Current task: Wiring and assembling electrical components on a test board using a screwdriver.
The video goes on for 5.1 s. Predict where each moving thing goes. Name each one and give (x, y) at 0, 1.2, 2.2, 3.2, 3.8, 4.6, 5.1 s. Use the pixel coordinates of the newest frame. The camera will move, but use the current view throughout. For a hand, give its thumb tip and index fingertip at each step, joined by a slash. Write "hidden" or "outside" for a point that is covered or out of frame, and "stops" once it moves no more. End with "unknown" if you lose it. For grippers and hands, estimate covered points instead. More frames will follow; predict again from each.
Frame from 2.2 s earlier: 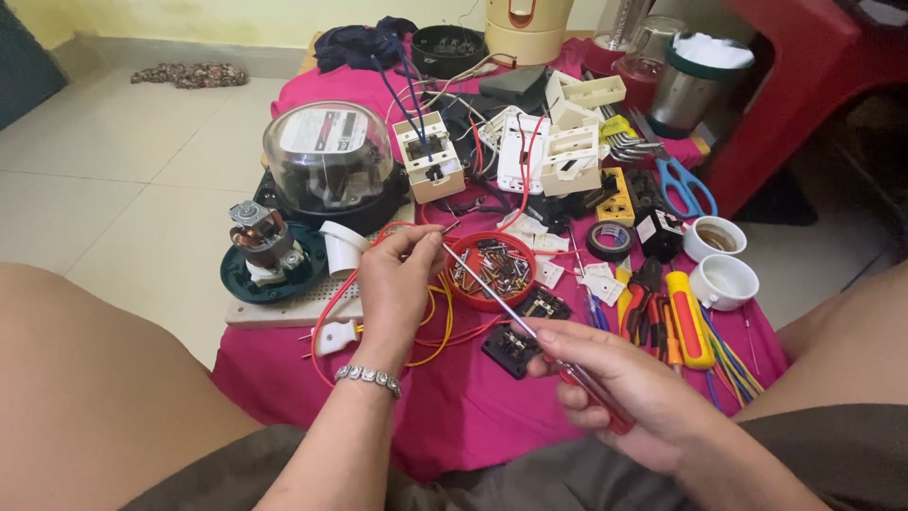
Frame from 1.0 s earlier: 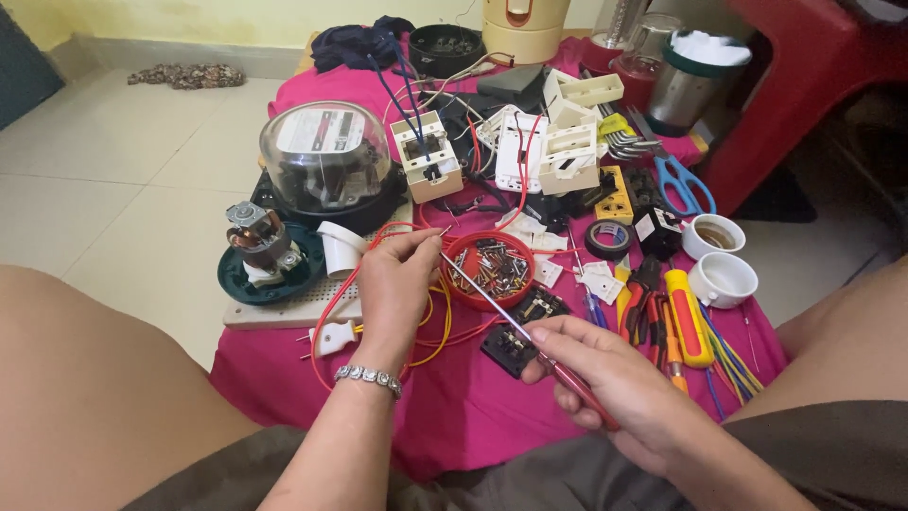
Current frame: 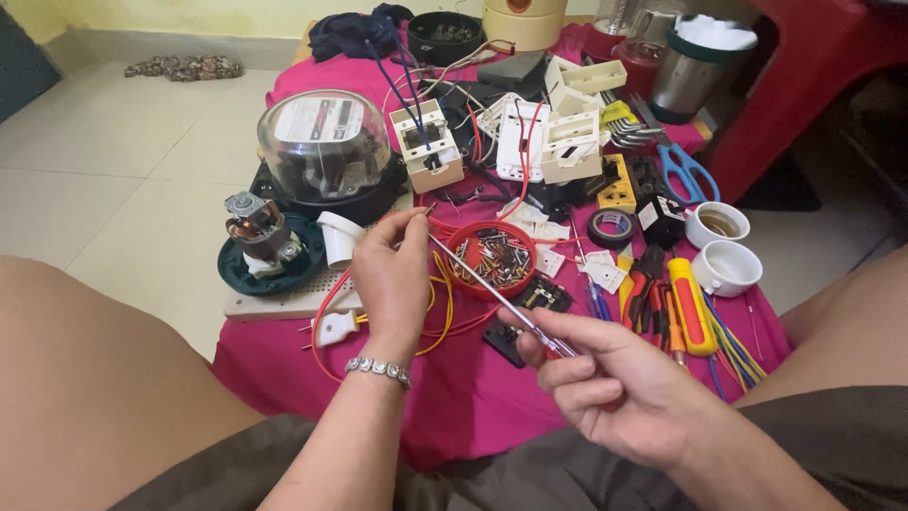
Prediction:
red-handled screwdriver: (522, 319) (521, 333) (516, 329) stops
right hand: (552, 318)/(507, 315) (525, 347)/(505, 315) (525, 337)/(505, 334) (538, 332)/(502, 342) (526, 335)/(492, 332) (516, 340)/(490, 321) (534, 330)/(493, 318)

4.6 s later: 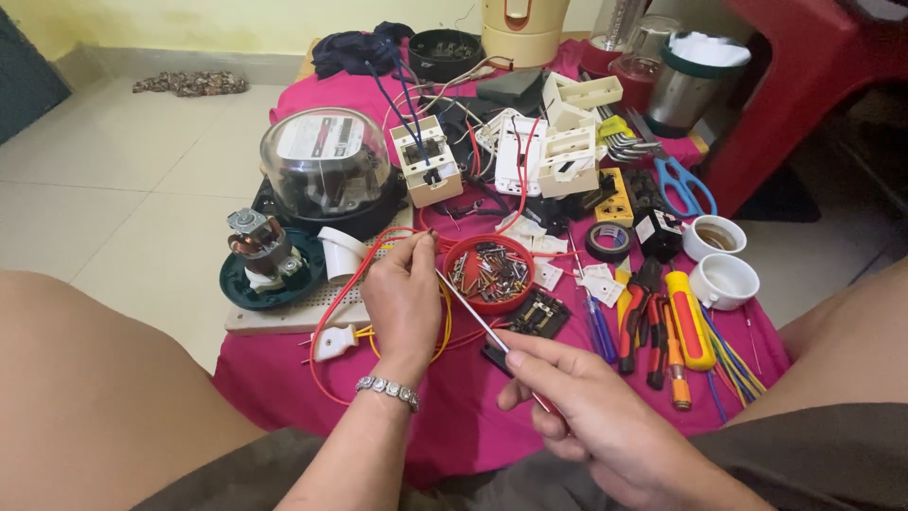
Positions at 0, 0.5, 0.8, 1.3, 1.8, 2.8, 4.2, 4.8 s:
red-handled screwdriver: (508, 352) (513, 352) (506, 362) (513, 358) (515, 358) (527, 248) (521, 248) (529, 258)
left hand: (426, 241)/(428, 239) (428, 242)/(430, 244) (427, 240)/(431, 240) (429, 242)/(435, 245) (430, 244)/(436, 247) (478, 273)/(486, 255) (485, 284)/(491, 278) (490, 285)/(492, 280)
right hand: (517, 359)/(491, 339) (534, 348)/(493, 336) (520, 357)/(482, 337) (533, 350)/(490, 334) (541, 349)/(494, 335) (497, 258)/(505, 257) (503, 272)/(504, 274) (506, 265)/(506, 270)

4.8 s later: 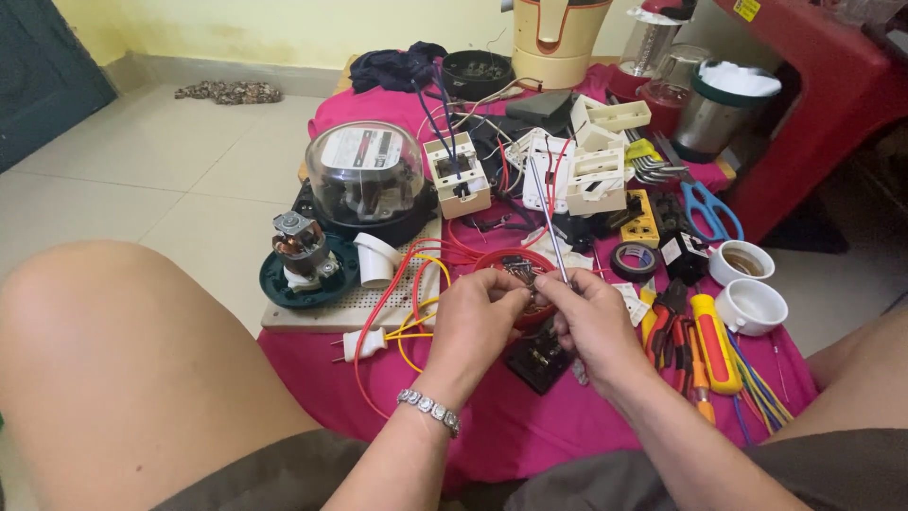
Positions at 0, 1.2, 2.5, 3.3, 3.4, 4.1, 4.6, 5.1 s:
red-handled screwdriver: (563, 275) (555, 264) (555, 273) (599, 278) (603, 292) (598, 287) (589, 274) (591, 271)
left hand: (523, 300)/(524, 295) (523, 300)/(525, 295) (527, 295)/(527, 294) (499, 269)/(500, 276) (495, 267)/(496, 270) (511, 256)/(509, 263) (513, 249)/(525, 254) (524, 275)/(541, 278)
right hand: (540, 281)/(539, 286) (539, 285)/(536, 288) (537, 290)/(536, 293) (590, 287)/(596, 269) (586, 295)/(592, 277) (600, 300)/(595, 283) (569, 272)/(566, 286) (578, 292)/(572, 300)

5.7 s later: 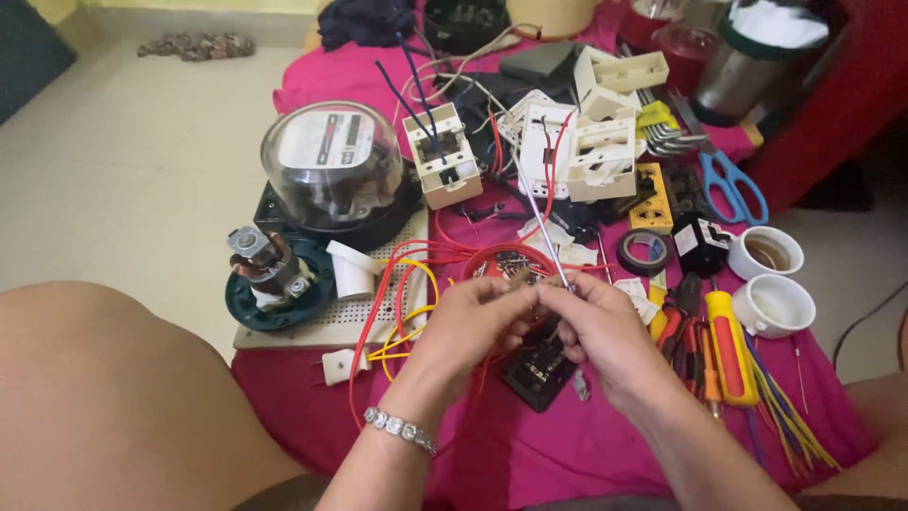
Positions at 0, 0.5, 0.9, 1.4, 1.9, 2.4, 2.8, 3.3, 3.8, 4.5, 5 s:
red-handled screwdriver: (560, 271) (562, 272) (557, 275) (553, 276) (565, 267) (553, 304) (550, 326) (551, 328) (549, 334) stops
left hand: (529, 293)/(521, 298) (531, 295)/(527, 300) (528, 294)/(525, 309) (527, 298)/(521, 318) (509, 272)/(502, 273) (446, 241)/(443, 238) (444, 246)/(452, 248) (449, 247)/(456, 241) (453, 250)/(462, 239) (448, 244)/(453, 248) (448, 248)/(458, 239)
right hand: (545, 291)/(542, 297) (543, 294)/(541, 295) (539, 296)/(537, 300) (537, 298)/(537, 302) (543, 272)/(540, 268) (560, 327)/(550, 301) (567, 352)/(549, 329) (565, 351)/(548, 327) (564, 356)/(545, 333) stops

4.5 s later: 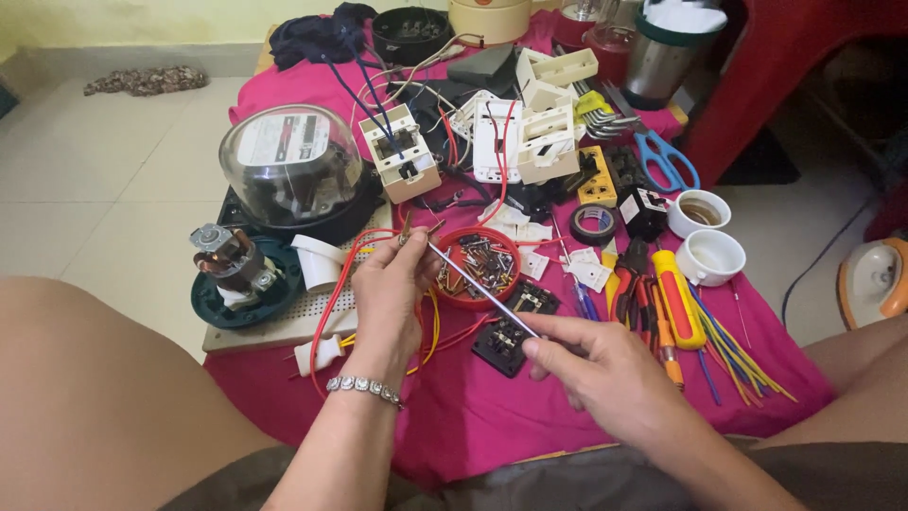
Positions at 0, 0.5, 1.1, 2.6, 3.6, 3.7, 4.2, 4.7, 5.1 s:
red-handled screwdriver: (525, 326) (528, 322) (525, 317) (525, 318) (521, 322) (521, 325) (528, 333) (581, 275) (598, 291)
left hand: (417, 234)/(423, 237) (417, 238)/(428, 227) (424, 248)/(431, 235) (415, 237)/(421, 225) (421, 239)/(428, 229) (422, 239)/(430, 231) (423, 244)/(433, 236) (411, 230)/(409, 211) (407, 223)/(412, 210)
right hand: (536, 351)/(517, 329) (537, 345)/(521, 323) (534, 340)/(519, 317) (534, 343)/(519, 319) (538, 342)/(516, 323) (538, 341)/(510, 331) (550, 340)/(515, 335) (583, 302)/(577, 279) (593, 312)/(590, 282)

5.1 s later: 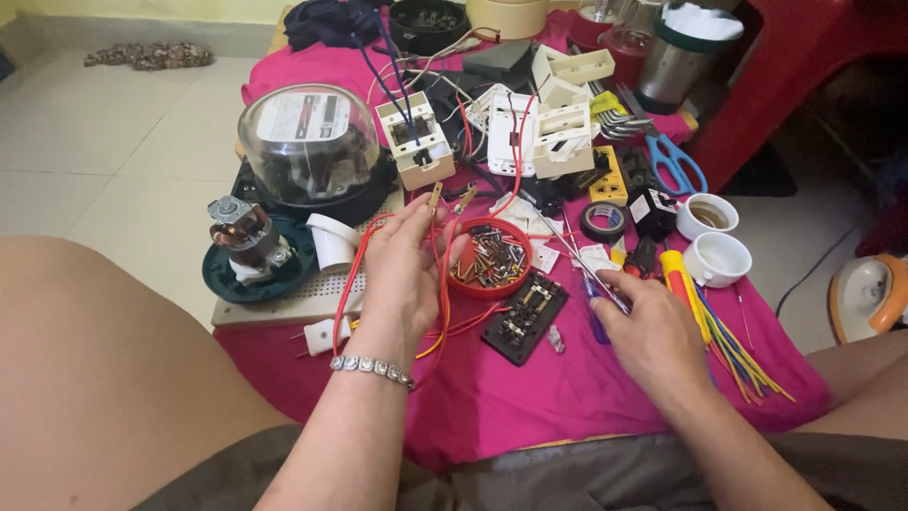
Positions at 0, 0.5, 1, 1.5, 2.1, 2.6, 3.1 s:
red-handled screwdriver: (603, 288) (552, 284) (561, 298) stops
red wire with brass pins: (353, 270) (374, 287) (371, 290) (381, 291) stops
white plastic plug cover: (597, 261) (597, 261) (597, 261) (597, 261) (597, 261) (617, 241) (607, 268)
left hand: (424, 208)/(427, 197) (465, 237)/(468, 223) (469, 240)/(468, 224) (480, 244)/(473, 235) (472, 243)/(466, 236) (475, 251)/(476, 238) (475, 251)/(476, 238)
right hand: (600, 306)/(597, 277) (525, 283)/(517, 287) (486, 284)/(492, 282) (490, 294)/(499, 288) (598, 257)/(593, 246) (631, 252)/(640, 252) (623, 262)/(629, 265)

